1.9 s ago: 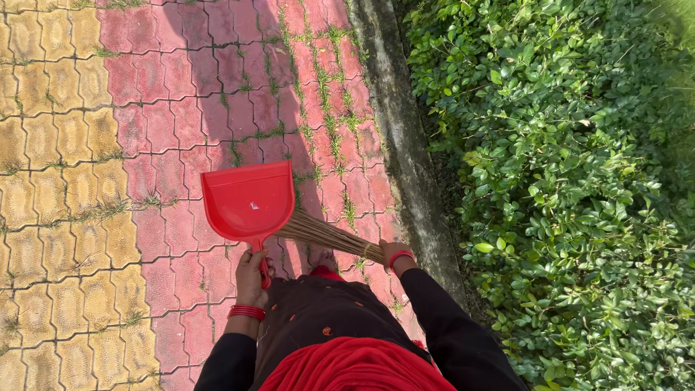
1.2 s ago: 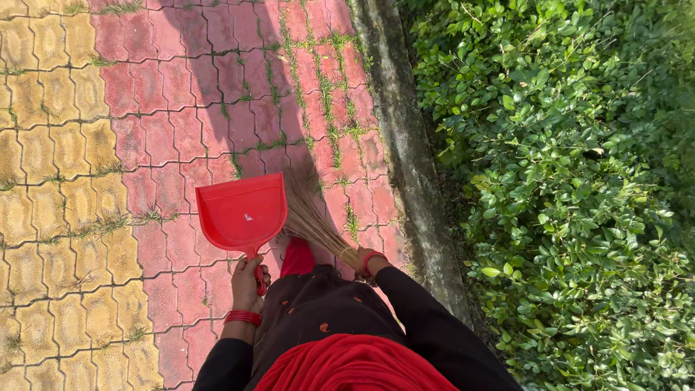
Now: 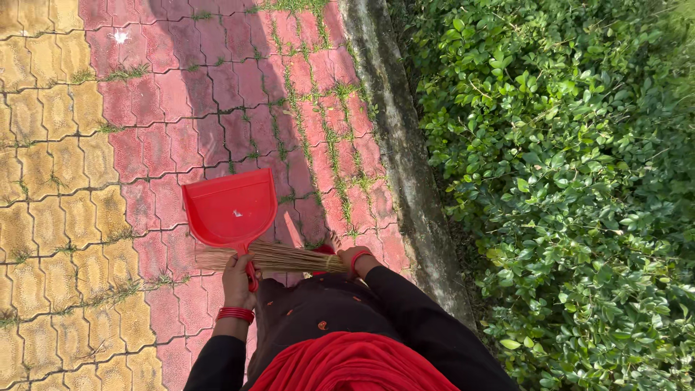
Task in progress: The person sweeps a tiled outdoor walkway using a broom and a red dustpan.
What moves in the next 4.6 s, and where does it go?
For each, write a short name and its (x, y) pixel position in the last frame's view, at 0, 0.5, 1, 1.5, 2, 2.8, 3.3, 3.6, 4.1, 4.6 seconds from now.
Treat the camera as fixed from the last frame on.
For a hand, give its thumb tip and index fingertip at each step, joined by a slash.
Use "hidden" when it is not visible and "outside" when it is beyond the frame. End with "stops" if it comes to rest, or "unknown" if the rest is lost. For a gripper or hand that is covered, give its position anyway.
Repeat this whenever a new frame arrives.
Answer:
red plastic dustpan: (232, 213) (250, 182) (222, 131) (214, 82) (201, 74) (208, 19) outside outside outside outside
straw hand broom: (280, 258) (405, 148) (300, 166) (359, 101) (289, 95) (393, 12) (235, 16) outside outside outside
left hand: (250, 254)/(248, 255) (268, 220)/(267, 221) (239, 172)/(239, 173) (227, 124)/(224, 129) (218, 111)/(217, 114) (228, 51)/(229, 56) outside outside outside outside
right hand: (351, 277)/(343, 256) (400, 217)/(412, 210) (350, 197)/(346, 182) (377, 171)/(394, 154) (320, 143)/(324, 135) (357, 51)/(372, 53) (296, 37)/(296, 27) (328, 26)/(336, 12) outside outside

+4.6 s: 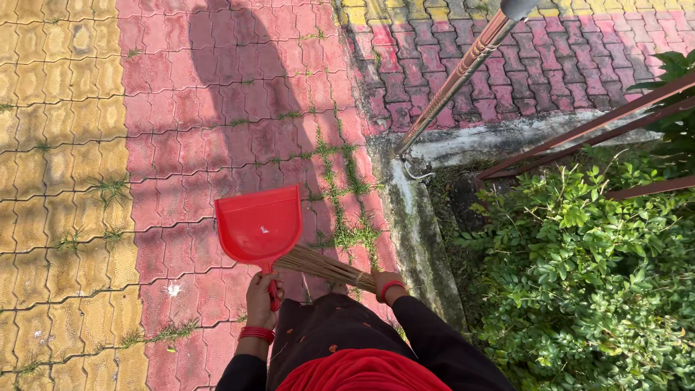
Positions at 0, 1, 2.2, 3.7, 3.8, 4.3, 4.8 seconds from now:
red plastic dustpan: (261, 230) (224, 154) (269, 59) outside outside outside outside
straw hand broom: (324, 267) (295, 206) (366, 89) (405, 44) (379, 30) (436, 29) (406, 6)
left hand: (272, 275)/(272, 273) (229, 191)/(227, 192) (273, 87)/(270, 91) outside outside outside outside
right hand: (380, 296)/(372, 270) (348, 245)/(344, 226) (374, 146)/(388, 138) (378, 67)/(382, 74) (378, 63)/(384, 69) (412, 59)/(419, 66) (387, 25)/(391, 36)

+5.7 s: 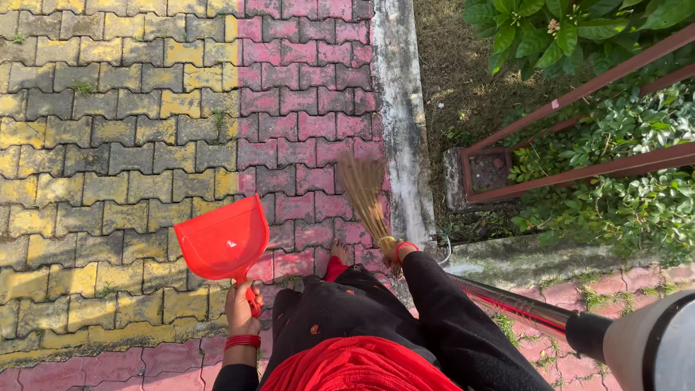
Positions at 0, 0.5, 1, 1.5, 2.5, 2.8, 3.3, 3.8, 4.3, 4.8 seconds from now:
red plastic dustpan: (226, 243) (256, 175) (231, 64) outside outside outside outside outside outside outside
straw hand broom: (370, 212) (327, 188) (383, 140) (344, 141) hidden hidden (297, 20) outside outside outside
left hand: (248, 278)/(247, 279) (270, 216)/(270, 217) (266, 116)/(252, 112) outside outside outside outside outside outside outside
right hand: (378, 260)/(387, 250) (384, 233)/(384, 213) (378, 193)/(388, 191) (369, 171)/(372, 155) (372, 79)/(375, 67) (369, 40)/(378, 42) (336, 50)/(339, 45) outside/(386, 8) outside outside

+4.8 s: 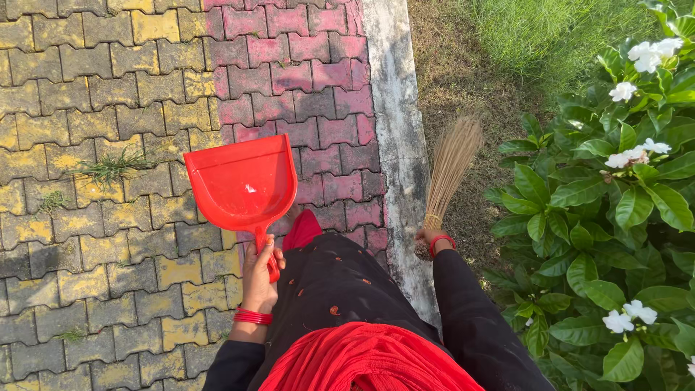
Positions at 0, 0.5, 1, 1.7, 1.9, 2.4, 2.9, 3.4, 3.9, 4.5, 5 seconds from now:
red plastic dustpan: (245, 189) (224, 114) (225, 99) outside outside outside outside outside outside outside outside
straw hand broom: (445, 181) (288, 193) (422, 107) (285, 86) (349, 36) (337, 27) outside outside outside outside outside
left hand: (268, 241)/(270, 237) (242, 166)/(244, 163) (232, 145)/(239, 147) (256, 23)/(261, 24) (240, 35)/(244, 39) outside outside outside outside outside outside
right hand: (411, 233)/(422, 229) (341, 223)/(344, 211) (392, 165)/(407, 166) (356, 115)/(351, 102) (391, 107)/(399, 92) (359, 83)/(364, 83) (355, 37)/(360, 20) outside outside outside outside

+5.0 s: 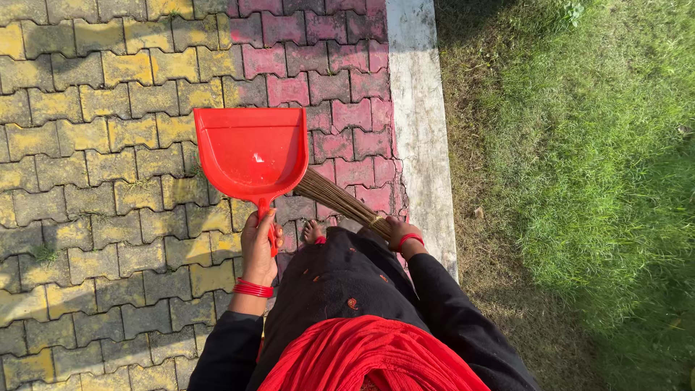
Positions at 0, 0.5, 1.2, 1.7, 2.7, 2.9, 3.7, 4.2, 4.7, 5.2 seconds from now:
red plastic dustpan: (254, 159) (244, 114) (252, 37) outside outside outside outside outside outside outside
straw hand broom: (336, 198) (439, 126) (384, 62) (374, 31) outside outside outside outside outside outside
left hand: (271, 212)/(272, 211) (268, 162)/(269, 161) (277, 89)/(278, 91) (255, 8)/(258, 13) outside outside outside outside outside outside
right hand: (391, 243)/(387, 221) (406, 165)/(414, 168) (409, 128)/(419, 103) (366, 86)/(375, 83) (346, 16)/(357, 12) outside outside outside outside outside

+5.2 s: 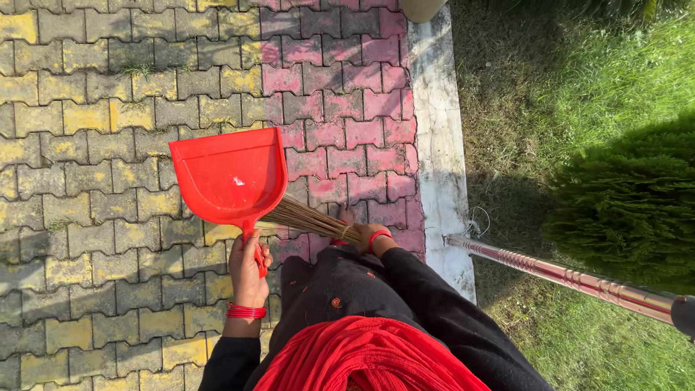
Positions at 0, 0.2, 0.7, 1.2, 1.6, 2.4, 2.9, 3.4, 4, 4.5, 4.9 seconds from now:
red plastic dustpan: (232, 182) (240, 144) (241, 123) outside outside outside outside outside outside outside outside
straw hand broom: (303, 217) (348, 162) (430, 133) (282, 115) (400, 54) (299, 9) outside outside outside outside outside
left hand: (254, 234)/(257, 233) (263, 200)/(265, 199) (264, 169)/(266, 171) (212, 58)/(217, 59) (197, 47)/(203, 52) outside outside outside outside outside outside
right hand: (364, 251)/(354, 227) (399, 225)/(397, 197) (400, 169)/(407, 174) (342, 150)/(335, 130) (366, 94)/(372, 102) (348, 48)/(345, 37) outside outside outside outside outside

